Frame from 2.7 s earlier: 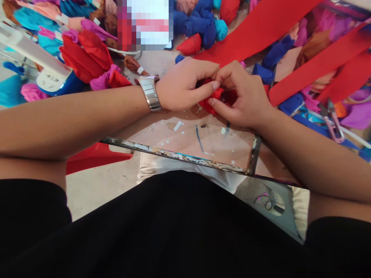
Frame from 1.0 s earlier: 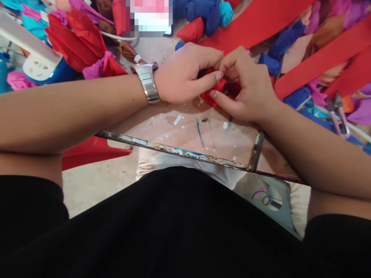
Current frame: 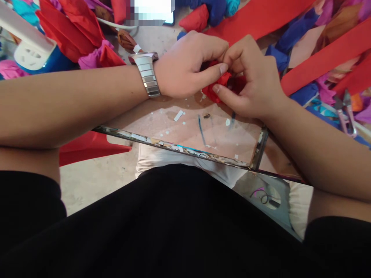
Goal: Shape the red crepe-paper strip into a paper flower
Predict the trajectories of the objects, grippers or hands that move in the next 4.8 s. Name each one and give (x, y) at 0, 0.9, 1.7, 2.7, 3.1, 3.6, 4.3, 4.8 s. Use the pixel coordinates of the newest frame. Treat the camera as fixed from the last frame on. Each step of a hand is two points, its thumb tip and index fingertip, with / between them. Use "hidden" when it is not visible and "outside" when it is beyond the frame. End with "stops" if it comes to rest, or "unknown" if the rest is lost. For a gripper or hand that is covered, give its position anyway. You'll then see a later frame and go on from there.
left hand: (225, 68)/(216, 78) (234, 67)/(217, 78) (225, 70)/(215, 78) (230, 70)/(215, 77) (230, 68)/(214, 77) (229, 69)/(215, 77) (224, 69)/(218, 76) (224, 69)/(219, 75)

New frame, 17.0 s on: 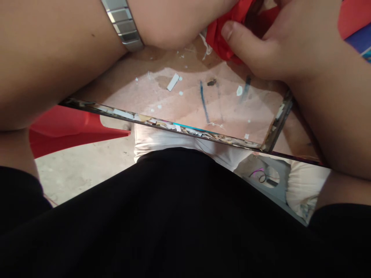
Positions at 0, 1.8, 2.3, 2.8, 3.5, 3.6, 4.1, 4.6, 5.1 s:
red crepe-paper strip rolled into a flower: (227, 27) hidden hidden outside outside outside outside outside outside

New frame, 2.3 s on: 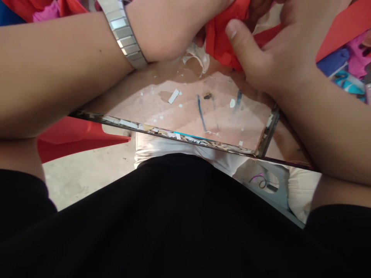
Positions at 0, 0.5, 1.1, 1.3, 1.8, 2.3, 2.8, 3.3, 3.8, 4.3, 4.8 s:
red crepe-paper strip rolled into a flower: hidden (228, 22) (234, 12) (237, 10) (244, 1) (237, 5) (241, 12) (231, 18) (236, 28) (242, 14) (238, 29)

